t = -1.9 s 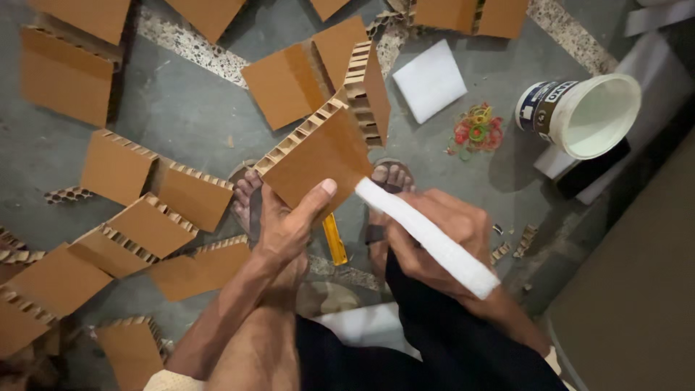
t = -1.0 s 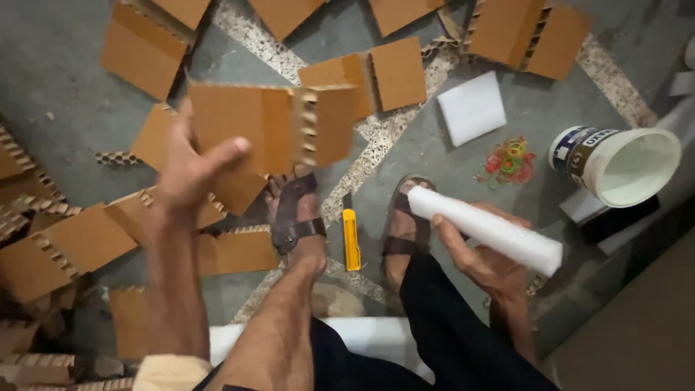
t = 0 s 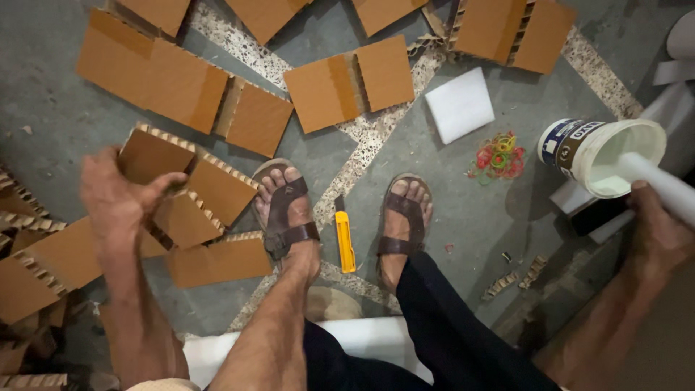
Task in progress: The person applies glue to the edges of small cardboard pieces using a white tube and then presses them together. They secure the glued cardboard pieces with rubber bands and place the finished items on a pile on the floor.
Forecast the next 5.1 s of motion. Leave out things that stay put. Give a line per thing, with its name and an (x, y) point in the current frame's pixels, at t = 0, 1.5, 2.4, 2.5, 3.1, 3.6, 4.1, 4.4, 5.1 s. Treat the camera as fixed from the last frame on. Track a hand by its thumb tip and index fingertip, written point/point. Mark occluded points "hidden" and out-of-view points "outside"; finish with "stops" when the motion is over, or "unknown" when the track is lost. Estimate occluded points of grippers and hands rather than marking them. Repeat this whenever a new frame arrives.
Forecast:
white foam strip: (665, 187) (667, 159) (618, 199) (576, 211) (496, 207) (478, 234) (477, 258) (471, 240) (472, 253)
hinged honeycomb cardboard piece: (190, 174) (384, 167) (414, 133) (414, 137) (402, 177) (392, 169) (402, 144) (401, 152) (388, 148)
left hand: (179, 172)/(126, 155) (254, 201)/(264, 175) (327, 181)/(330, 163) (333, 185)/(335, 165) (352, 220)/(359, 195) (336, 212)/(339, 191) (362, 189)/(365, 164) (378, 195)/(374, 170) (367, 192)/(364, 171)
right hand: (637, 194)/(646, 187) (634, 156)/(656, 154) (618, 212)/(608, 192) (557, 224)/(569, 195) (456, 178)/(465, 162) (438, 221)/(443, 205) (439, 227)/(451, 214) (430, 199)/(443, 184) (425, 230)/(430, 224)

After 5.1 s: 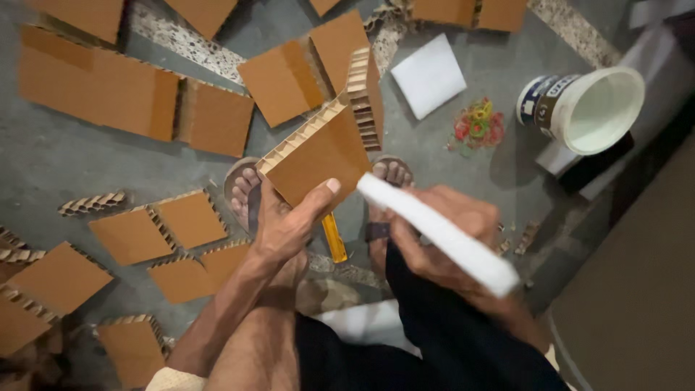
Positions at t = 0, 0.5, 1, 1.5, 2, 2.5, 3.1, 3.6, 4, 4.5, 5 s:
white foam strip: (438, 232) (430, 213) (444, 210) (587, 174) (651, 142) (639, 121) (619, 113) (660, 134) (647, 141) (464, 200) (490, 184)
hinged honeycomb cardboard piece: (331, 139) (327, 138) outside hidden hidden hidden hidden hidden hidden hidden hidden
hinged honeycomb cardboard piece: (160, 228) (160, 228) (160, 228) (160, 228) (166, 231) (170, 245) (207, 206) (270, 139) (298, 118) (337, 132) (348, 174)
left hand: (332, 185)/(328, 163) (323, 182)/(313, 159) outside (178, 161)/(158, 147) (178, 246)/(114, 212) (155, 250)/(122, 249) (118, 217)/(141, 186) (234, 180)/(232, 146) (267, 162)/(269, 132) (313, 184)/(317, 153) (322, 215)/(330, 187)
right hand: (389, 217)/(392, 209) (387, 204)/(392, 199) (406, 213)/(409, 206) (535, 156)/(547, 163) (609, 137)/(637, 133) (600, 125)/(639, 111) (583, 122)/(619, 109) (656, 139)/(659, 139) (646, 159)/(635, 154) (411, 178)/(424, 160) (417, 154)/(435, 129)

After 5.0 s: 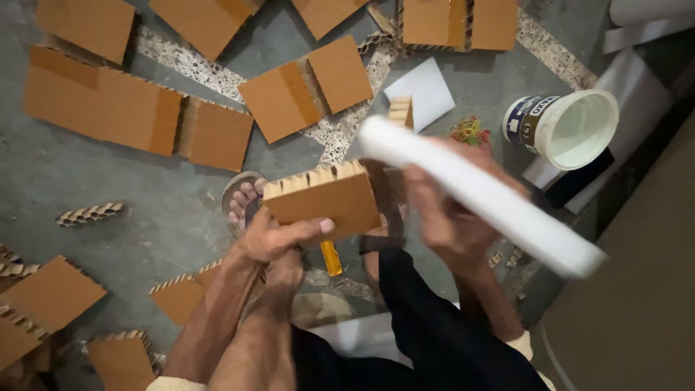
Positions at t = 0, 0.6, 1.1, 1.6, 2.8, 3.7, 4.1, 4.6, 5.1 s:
white foam strip: (480, 195) (438, 219) (438, 252) (419, 215) (426, 224) (545, 190) (619, 219) (565, 206) (521, 184)
hinged honeycomb cardboard piece: (345, 190) (317, 167) (316, 153) (332, 164) (320, 161) (178, 194) (139, 223) (149, 221) (156, 221)
left hand: (321, 229)/(328, 203) (292, 216)/(300, 188) (313, 197)/(315, 175) (338, 204)/(325, 180) (321, 201)/(319, 185) (163, 240)/(146, 232) (123, 254)/(106, 241) (134, 250)/(130, 238) (142, 248)/(133, 237)
right hand: (414, 168)/(430, 146) (396, 208)/(400, 190) (392, 222)/(404, 204) (376, 179)/(388, 159) (387, 209)/(397, 199) (495, 179)/(515, 165) (584, 199)/(598, 183) (579, 224)/(592, 193) (515, 187)/(526, 185)

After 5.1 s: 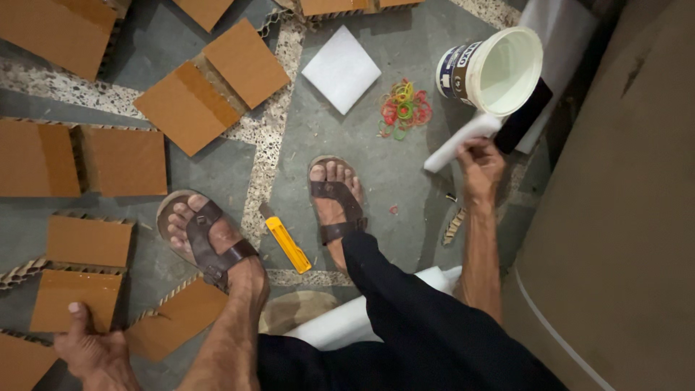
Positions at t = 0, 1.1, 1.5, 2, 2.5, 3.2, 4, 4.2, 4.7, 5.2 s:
hinged honeycomb cardboard piece: (84, 269) (176, 238) (240, 207) (266, 166) (268, 162) stops
green rubber band: hidden hidden hidden hidden hidden hidden (365, 166) (322, 194) (280, 192) (264, 148)
left hand: (77, 302)/(67, 291) (150, 284)/(141, 224) (211, 246)/(207, 199) (264, 182)/(241, 163) (285, 180)/(242, 151) (285, 174)/(234, 147) (282, 176)/(230, 141) (293, 195)/(245, 160) (237, 211)/(251, 182) (232, 196)/(246, 155)
right hand: (457, 147)/(466, 142) (341, 214)/(349, 171) (308, 206)/(300, 181) (294, 193)/(296, 173) (302, 166)/(285, 141) (386, 139)/(389, 132) (379, 162)/(380, 164) (335, 192)/(334, 188) (329, 200)/(318, 189) (306, 195)/(293, 146)

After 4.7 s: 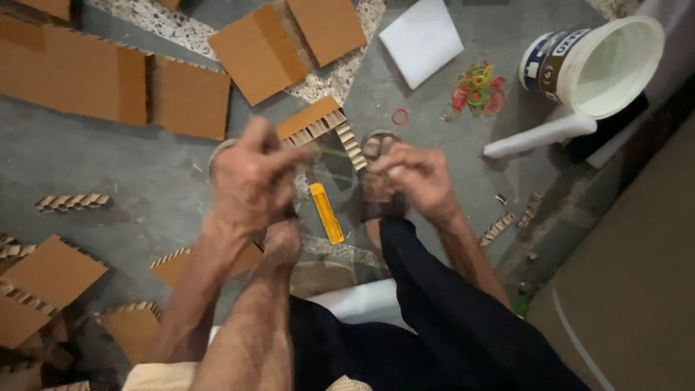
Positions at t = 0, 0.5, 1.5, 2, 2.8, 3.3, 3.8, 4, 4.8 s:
hinged honeycomb cardboard piece: (147, 90) (147, 90) (147, 90) (147, 90) (180, 112) (282, 151) (319, 136) (313, 151) (299, 134)
hinged honeycomb cardboard piece: (326, 123) (329, 122) (334, 126) (338, 111) hidden hidden hidden hidden hidden
green rubber band: (337, 156) (324, 107) (339, 128) (340, 110) hidden hidden hidden hidden hidden
left hand: (289, 168)/(310, 140) (284, 152)/(306, 111) (316, 143)/(306, 144) (268, 156)/(256, 148) (138, 115)/(88, 112) (202, 180)/(232, 143) (292, 150)/(284, 117) (294, 155)/(287, 134) (281, 141)/(277, 130)
right hand: (389, 173)/(379, 160) (357, 165)/(353, 110) (351, 136)/(354, 137) (367, 131)/(370, 120) (322, 113)/(308, 77) (325, 155)/(319, 126) (344, 165)/(356, 140) (334, 178)/(339, 143) (322, 172)/(328, 146)

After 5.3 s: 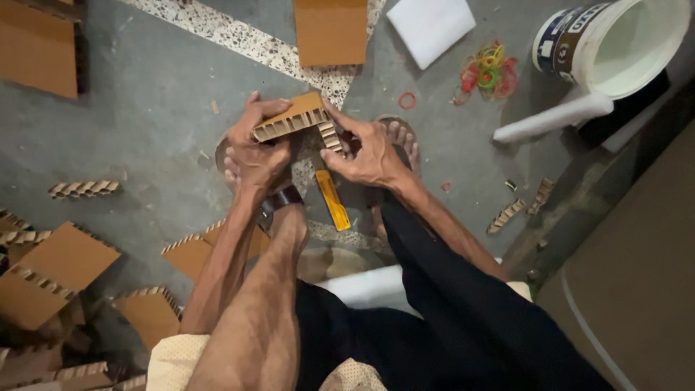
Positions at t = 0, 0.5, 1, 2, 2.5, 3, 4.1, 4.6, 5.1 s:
hinged honeycomb cardboard piece: (306, 116) (304, 118) (299, 118) (291, 120) (291, 120) (296, 121) (319, 130) (369, 120) hidden
red rubber band: (407, 101) (407, 101) (407, 101) (381, 125) (310, 163) (284, 120) (312, 136) (367, 112) hidden
left hand: (287, 126)/(283, 110) (284, 126)/(283, 106) (315, 135)/(274, 109) (311, 160)/(192, 105) (300, 173)/(302, 156) (242, 158)/(256, 105) (298, 145)/(289, 133) (187, 10)/outside outside
right hand: (328, 156)/(328, 98) (323, 168)/(321, 112) (318, 165)/(319, 90) (396, 116)/(397, 119) (362, 157)/(359, 158) (336, 180)/(326, 104) (333, 135)/(345, 129) (399, 113)/(416, 104) (353, 48)/outside

